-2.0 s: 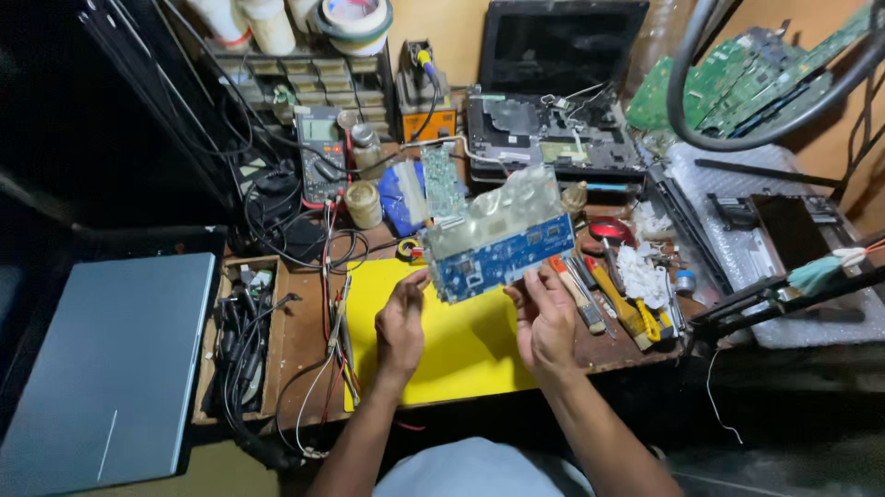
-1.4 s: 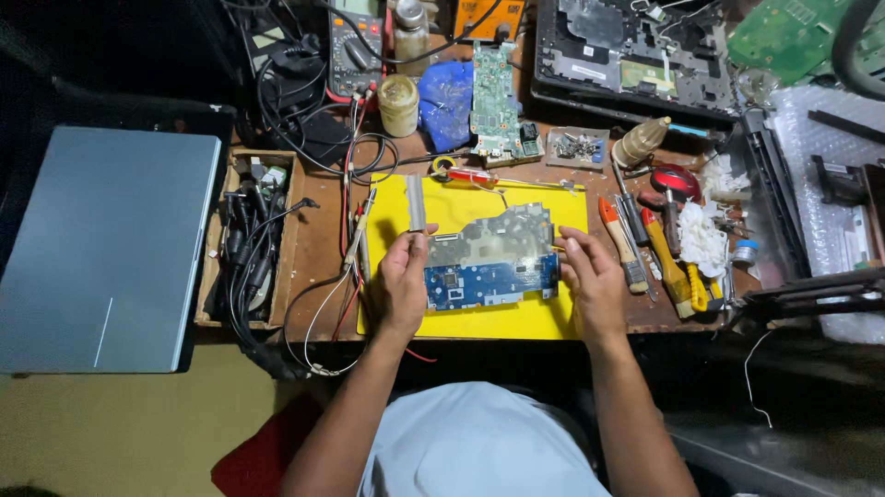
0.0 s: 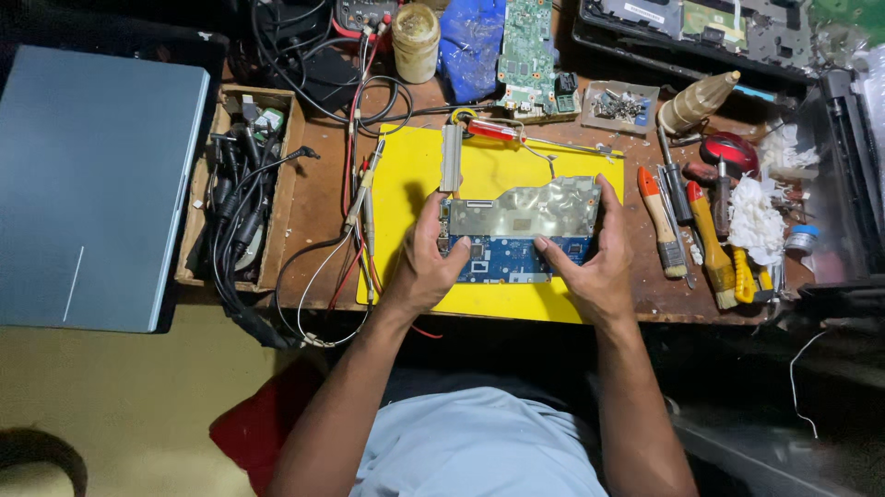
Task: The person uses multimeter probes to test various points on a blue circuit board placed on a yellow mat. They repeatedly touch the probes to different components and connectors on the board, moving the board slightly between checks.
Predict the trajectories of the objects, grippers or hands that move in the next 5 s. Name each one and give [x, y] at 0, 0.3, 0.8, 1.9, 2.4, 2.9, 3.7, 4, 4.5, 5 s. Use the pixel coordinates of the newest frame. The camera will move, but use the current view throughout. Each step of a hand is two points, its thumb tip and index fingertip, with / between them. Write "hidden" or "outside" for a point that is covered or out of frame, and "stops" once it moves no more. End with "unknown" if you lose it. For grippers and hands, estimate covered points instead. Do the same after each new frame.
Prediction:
multimeter probe with black lead: [364, 186] [364, 186] [364, 186] [364, 186] [364, 186] [364, 186] [364, 186] [364, 186] [364, 186] [386, 184]
multimeter probe with red lead: [368, 214] [368, 214] [368, 214] [368, 214] [368, 214] [368, 214] [368, 214] [368, 214] [368, 214] [369, 181]
translucent plastic film: [528, 211] [529, 211] [534, 214] [628, 197] [612, 180] [593, 177] [592, 168] [592, 177] [595, 187] [593, 185]
left hand: [467, 246]/[458, 196] [464, 247]/[453, 203] [485, 235]/[453, 208] [472, 222]/[453, 195] [470, 221]/[441, 193] [446, 221]/[437, 198] [433, 224]/[435, 203] [427, 223]/[432, 203] [417, 226]/[421, 204] [375, 201]/[363, 201]
right hand: [544, 244]/[604, 179] [541, 246]/[608, 180] [499, 252]/[543, 210] [651, 206]/[659, 208] [568, 209]/[631, 176] [588, 205]/[642, 185] [576, 212]/[590, 183] [584, 209]/[589, 184] [622, 210]/[640, 184] [642, 216]/[645, 207]

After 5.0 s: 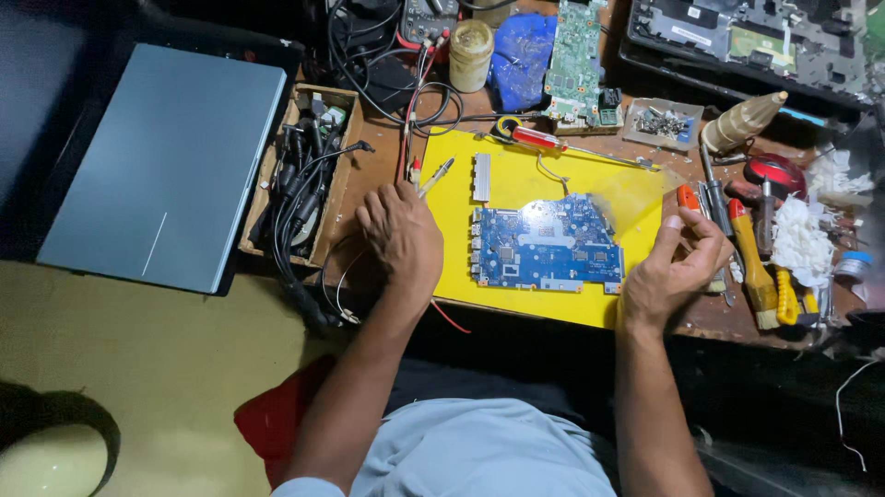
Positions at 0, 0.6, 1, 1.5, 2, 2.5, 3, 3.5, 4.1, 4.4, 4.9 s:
multimeter probe with black lead: [430, 182] [526, 226] [487, 292] [501, 281] [438, 221] [439, 228] [436, 240] [445, 247] stops
multimeter probe with red lead: [415, 177] [492, 254] [521, 314] [535, 317] [611, 291] [560, 287] [538, 288] stops
left hand: [418, 196]/[407, 196] [505, 247]/[499, 246] [519, 275]/[521, 281] [533, 292]/[509, 228] [469, 220]/[465, 209] [466, 237]/[470, 236] [464, 249]/[466, 249] [469, 255]/[470, 258] [472, 256]/[475, 259] stops
right hand: [678, 222]/[681, 215] [535, 265]/[548, 255] [545, 280]/[524, 263] [514, 283]/[516, 256] [575, 259]/[556, 226] [520, 272]/[528, 260] [501, 272]/[501, 268] stops

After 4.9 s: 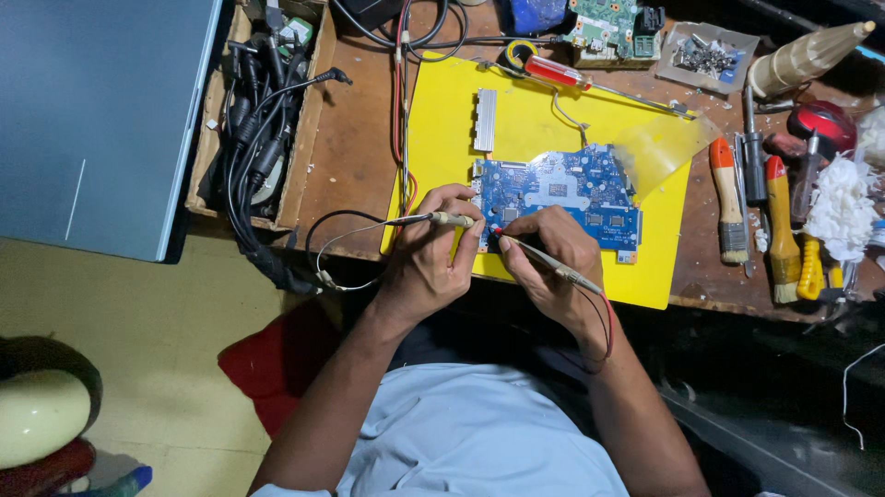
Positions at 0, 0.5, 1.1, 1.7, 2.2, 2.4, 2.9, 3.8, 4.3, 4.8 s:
blue circuit board: [556, 200] [556, 200] [556, 200] [556, 200] [556, 200] [556, 200] [559, 209] [528, 194] stops
multimeter probe with black lead: [448, 218] [449, 218] [460, 192] [461, 194] [462, 194] [461, 193] [433, 204] [474, 203] [403, 175] [407, 191]
multimeter probe with red lead: [549, 261] [552, 259] [555, 238] [555, 239] [552, 241] [550, 241] [671, 281] [670, 283] [641, 269] [644, 273]
left hand: [479, 223]/[483, 226] [481, 222]/[484, 225] [487, 187]/[493, 187] [490, 187]/[495, 187] [490, 187]/[495, 185] [490, 187]/[495, 184] [467, 194]/[476, 186] [515, 188]/[517, 184] [435, 156]/[441, 147] [436, 175]/[439, 163]
right hand: [505, 237]/[506, 232] [507, 235]/[508, 229] [519, 211]/[521, 201] [520, 212]/[521, 204] [516, 212]/[519, 204] [515, 212]/[518, 204] [671, 237]/[681, 210] [657, 235]/[644, 211] [594, 240]/[630, 207] [595, 242]/[635, 216]

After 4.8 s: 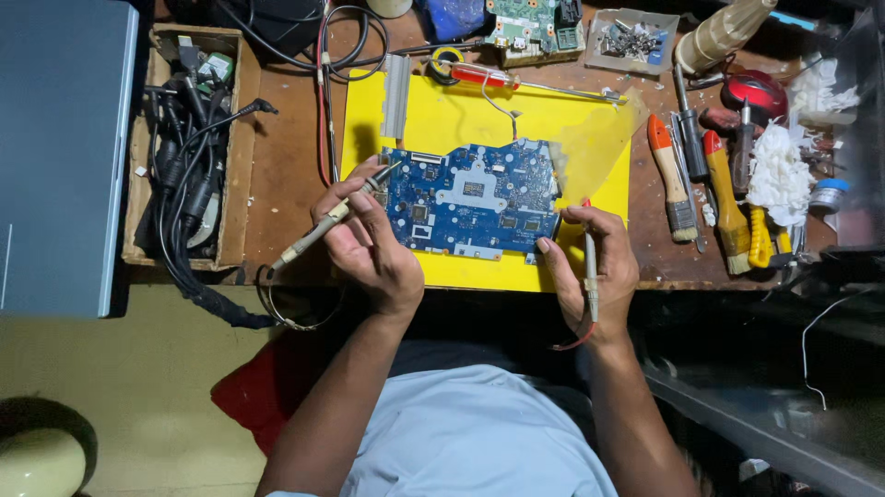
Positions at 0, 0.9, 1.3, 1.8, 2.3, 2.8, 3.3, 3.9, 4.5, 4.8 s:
multimeter probe with black lead: [332, 218] [332, 224] [338, 211] [460, 161] [477, 159] [483, 157] [482, 156] [485, 158] [484, 157] [474, 157]
multimeter probe with red lead: [590, 265] [593, 268] [579, 266] [589, 247] [576, 211] [566, 213] [568, 211] [566, 210] [564, 210] [578, 212]
left hand: [360, 198]/[361, 185] [360, 202]/[362, 190] [380, 185]/[378, 175] [500, 157]/[503, 151] [509, 161]/[505, 152] [508, 157]/[506, 152] [509, 157]/[508, 153] [510, 159]/[511, 153] [509, 157]/[510, 154] [501, 163]/[503, 164]
right hand: [540, 239]/[574, 210] [543, 242]/[576, 212] [542, 239]/[562, 212] [557, 205]/[537, 179] [540, 185]/[540, 169] [534, 187]/[530, 172] [539, 187]/[534, 173] stops

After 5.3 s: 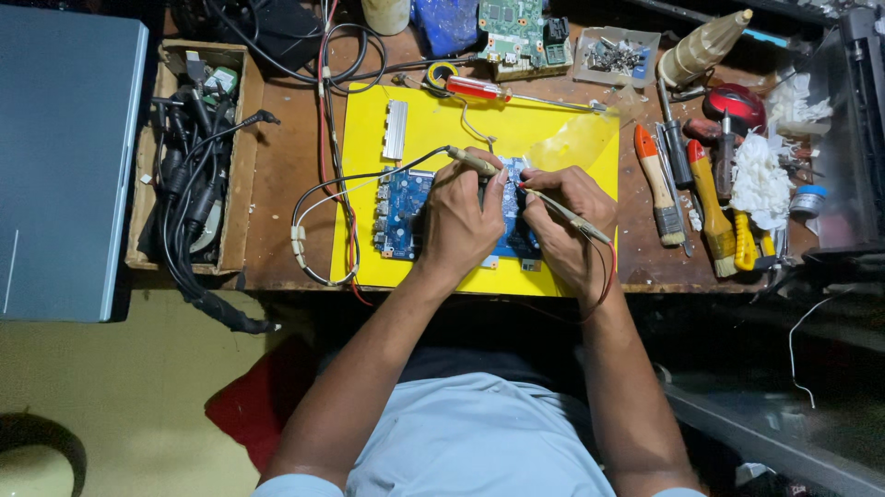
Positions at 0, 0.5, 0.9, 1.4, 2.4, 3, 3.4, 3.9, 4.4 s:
blue circuit board: [458, 211] [458, 211] [458, 211] [458, 211] [458, 211] [458, 211] [458, 211] [466, 213] [475, 206]
multimeter probe with black lead: [473, 162] [469, 164] [483, 170] [489, 168] [477, 168] [481, 166] [481, 164] [396, 162] [338, 165]
multimeter probe with red lead: [570, 215] [572, 216] [577, 212] [575, 210] [578, 216] [578, 217] [578, 219] [595, 217] [606, 222]
left hand: [498, 171]/[502, 172] [500, 168]/[500, 168] [512, 173]/[511, 166] [514, 173]/[513, 167] [501, 181]/[502, 182] [503, 180]/[503, 182] [503, 179]/[504, 181] [432, 153]/[428, 151] [381, 138]/[381, 131]
right hand: [530, 194]/[526, 186] [542, 187]/[542, 178] [543, 190]/[543, 179] [540, 187]/[540, 179] [538, 200]/[536, 191] [536, 200]/[534, 192] [536, 200]/[533, 191] [569, 182]/[568, 173] [592, 183]/[588, 171]

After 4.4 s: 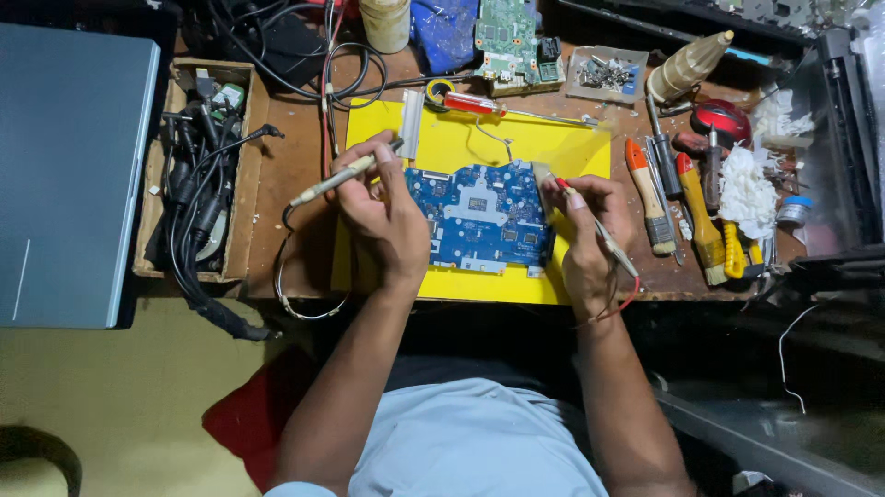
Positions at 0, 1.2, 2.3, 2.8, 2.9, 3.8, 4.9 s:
multimeter probe with black lead: [343, 175] [353, 196] [441, 209] [419, 207] [422, 207] [421, 199] [426, 200]
multimeter probe with red lead: [600, 231] [579, 233] [525, 234] [524, 235] [524, 234] [522, 225] [517, 206]
left hand: [384, 150]/[384, 143] [391, 175]/[389, 169] [473, 198]/[471, 192] [450, 194]/[449, 193] [453, 196]/[450, 196] [451, 184]/[452, 179] [456, 187]/[455, 182]
right hand: [586, 193]/[583, 182] [553, 199]/[557, 184] [495, 214]/[492, 195] [487, 223]/[485, 203] [488, 215]/[487, 197] [491, 213]/[482, 189] [483, 202]/[476, 179]

